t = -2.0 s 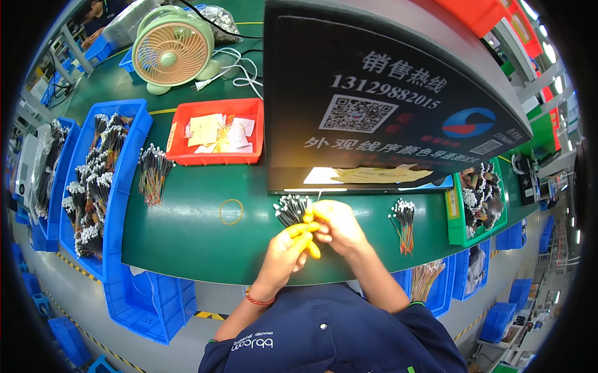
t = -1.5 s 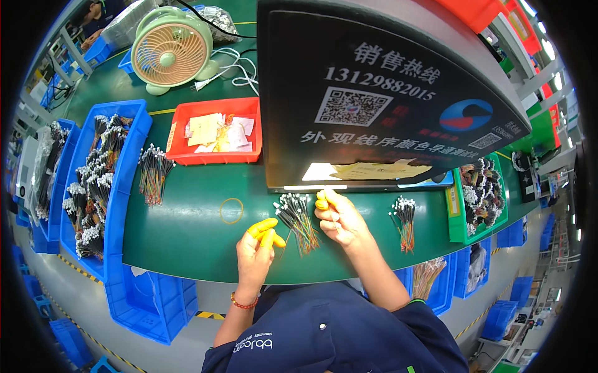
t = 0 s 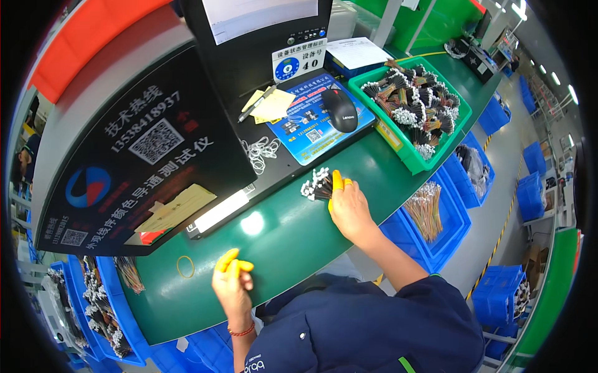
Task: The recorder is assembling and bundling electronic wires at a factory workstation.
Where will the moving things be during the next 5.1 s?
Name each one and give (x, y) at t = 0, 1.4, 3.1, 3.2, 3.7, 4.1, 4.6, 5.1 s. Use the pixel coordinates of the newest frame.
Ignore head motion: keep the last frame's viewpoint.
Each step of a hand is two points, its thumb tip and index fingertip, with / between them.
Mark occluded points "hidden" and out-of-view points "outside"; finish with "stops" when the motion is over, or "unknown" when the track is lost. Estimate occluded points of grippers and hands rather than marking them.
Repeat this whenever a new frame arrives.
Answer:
bundle of black wires with white connectors: (322, 188) (161, 314) (202, 261) (211, 264) (234, 275) (219, 275) (192, 293) (202, 276)
yellow rubber band: (185, 268) (183, 269) hidden hidden (255, 245) (258, 223) (238, 282) (249, 312)
left hand: (235, 260)/(234, 251) (171, 296)/(168, 291) (241, 253)/(239, 240) (246, 251)/(247, 240) (281, 267)/(283, 248) (269, 273)/(265, 261) (249, 273)/(250, 266) (271, 284)/(272, 277)
right hand: (333, 200)/(342, 174) (197, 275)/(192, 268) (283, 290)/(278, 285) (279, 291)/(275, 286) (254, 279)/(235, 223) (257, 201)/(242, 196) (245, 287)/(214, 273) (259, 313)/(229, 302)

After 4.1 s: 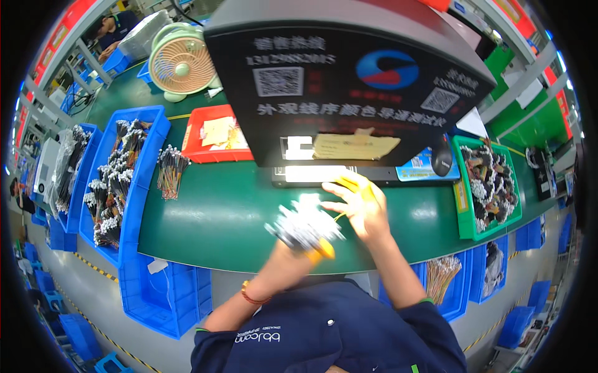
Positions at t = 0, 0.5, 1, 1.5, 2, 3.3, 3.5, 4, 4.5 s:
bundle of black wires with white connectors: (304, 230) (283, 225) (289, 218) (294, 211) (450, 199) hidden hidden hidden hidden
yellow rubber band: (353, 203) (319, 242) (309, 273) (296, 225) hidden hidden hidden hidden hidden
bundle of black wires with white connectors: hidden hidden hidden hidden hidden (109, 190) (92, 205) (208, 211) (252, 219)
left hand: (326, 253)/(328, 240) (304, 244)/(307, 238) (315, 264)/(320, 258) (316, 234)/(310, 214) (309, 254)/(316, 235) (116, 195)/(111, 196) (92, 210)/(93, 204) (203, 192)/(222, 208) (259, 206)/(271, 205)
right hand: (363, 185)/(341, 174) (300, 254)/(285, 226) (300, 284)/(275, 260) (318, 229)/(309, 221) (438, 213)/(439, 205) (454, 190)/(458, 181) (456, 193)/(459, 185) (275, 232)/(270, 221) (273, 240)/(275, 234)

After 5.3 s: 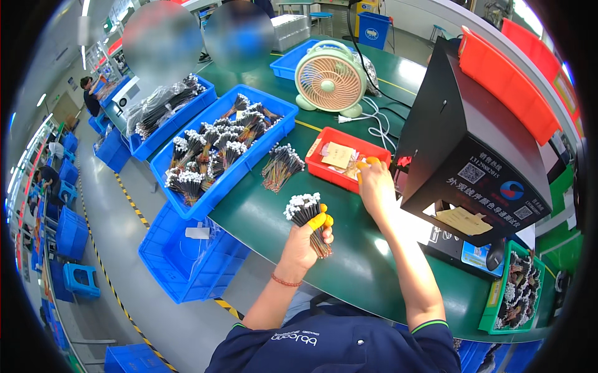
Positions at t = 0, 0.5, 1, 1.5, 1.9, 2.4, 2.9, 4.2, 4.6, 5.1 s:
bundle of black wires with white connectors: (309, 220) (374, 251) (371, 254) (363, 248) (367, 250) (359, 247) (361, 249) (359, 245) (357, 245) (362, 250)
left hand: (321, 217)/(324, 209) (386, 261)/(393, 256) (382, 260)/(385, 256) (375, 254)/(377, 252) (379, 256)/(382, 252) (372, 252)/(375, 250) (376, 255)/(380, 253) (369, 253)/(373, 251) (369, 251)/(374, 252) (373, 256)/(378, 257)
right hand: (362, 174)/(364, 171) (396, 266)/(383, 257) (391, 257)/(391, 256) (406, 241)/(400, 245) (390, 250)/(389, 249) (407, 242)/(399, 243) (396, 247)/(391, 253) (405, 243)/(396, 247) (408, 241)/(400, 241) (404, 243)/(398, 247)

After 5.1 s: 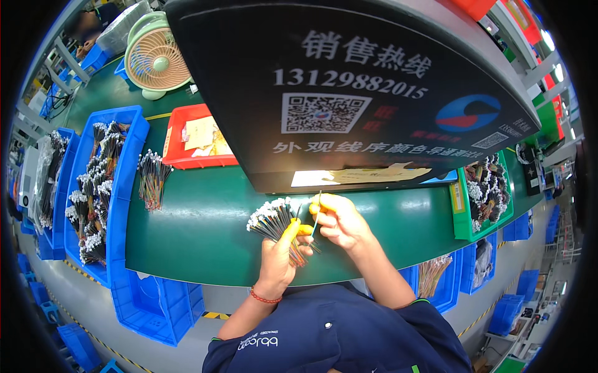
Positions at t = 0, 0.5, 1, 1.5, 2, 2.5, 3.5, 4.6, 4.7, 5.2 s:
right hand: (322, 196)/(316, 204) (322, 197)/(314, 201) (327, 192)/(319, 197) (305, 217)/(303, 217) (325, 192)/(317, 197) (326, 192)/(320, 200) (325, 190)/(320, 198) (328, 192)/(317, 197) (306, 213)/(303, 203) (323, 191)/(316, 198)

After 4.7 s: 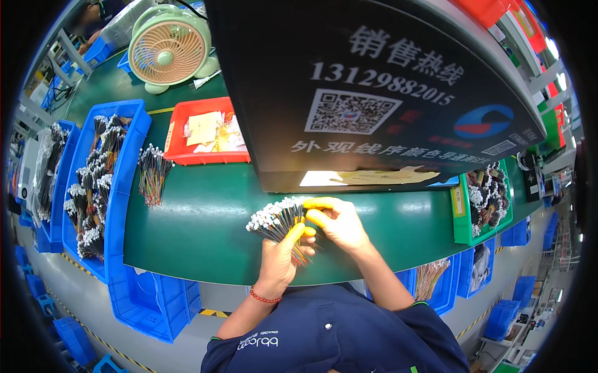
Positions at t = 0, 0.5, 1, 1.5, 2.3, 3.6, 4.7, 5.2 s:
right hand: (308, 212)/(305, 203) (325, 190)/(318, 198) (308, 211)/(306, 213) (329, 190)/(320, 197) (331, 189)/(321, 196) (328, 190)/(324, 200) (329, 190)/(326, 199) (304, 219)/(306, 218)

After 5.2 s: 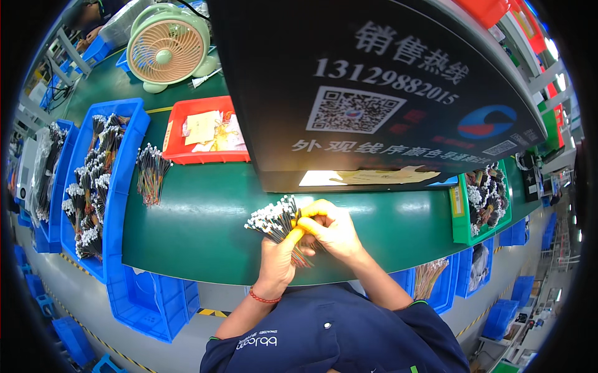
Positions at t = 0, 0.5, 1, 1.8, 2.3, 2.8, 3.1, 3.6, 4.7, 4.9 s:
bundle of black wires with white connectors: (278, 225) (279, 223) (280, 226) (273, 225) (251, 235) (275, 212) (269, 219) (267, 225) (267, 235) (257, 235)
left hand: (299, 227)/(299, 218) (299, 226)/(301, 223) (299, 225)/(303, 221) (295, 226)/(297, 221) (269, 234)/(273, 231) (300, 212)/(300, 217) (282, 219)/(287, 215) (283, 227)/(288, 223) (279, 230)/(285, 229) (270, 232)/(274, 227)
right hand: (303, 219)/(306, 218) (328, 191)/(325, 198) (312, 209)/(307, 216) (324, 194)/(316, 200) (324, 203)/(318, 208) (308, 235)/(307, 241) (327, 202)/(320, 209) (326, 191)/(319, 197) (477, 345)/(396, 345) (493, 332)/(465, 372)

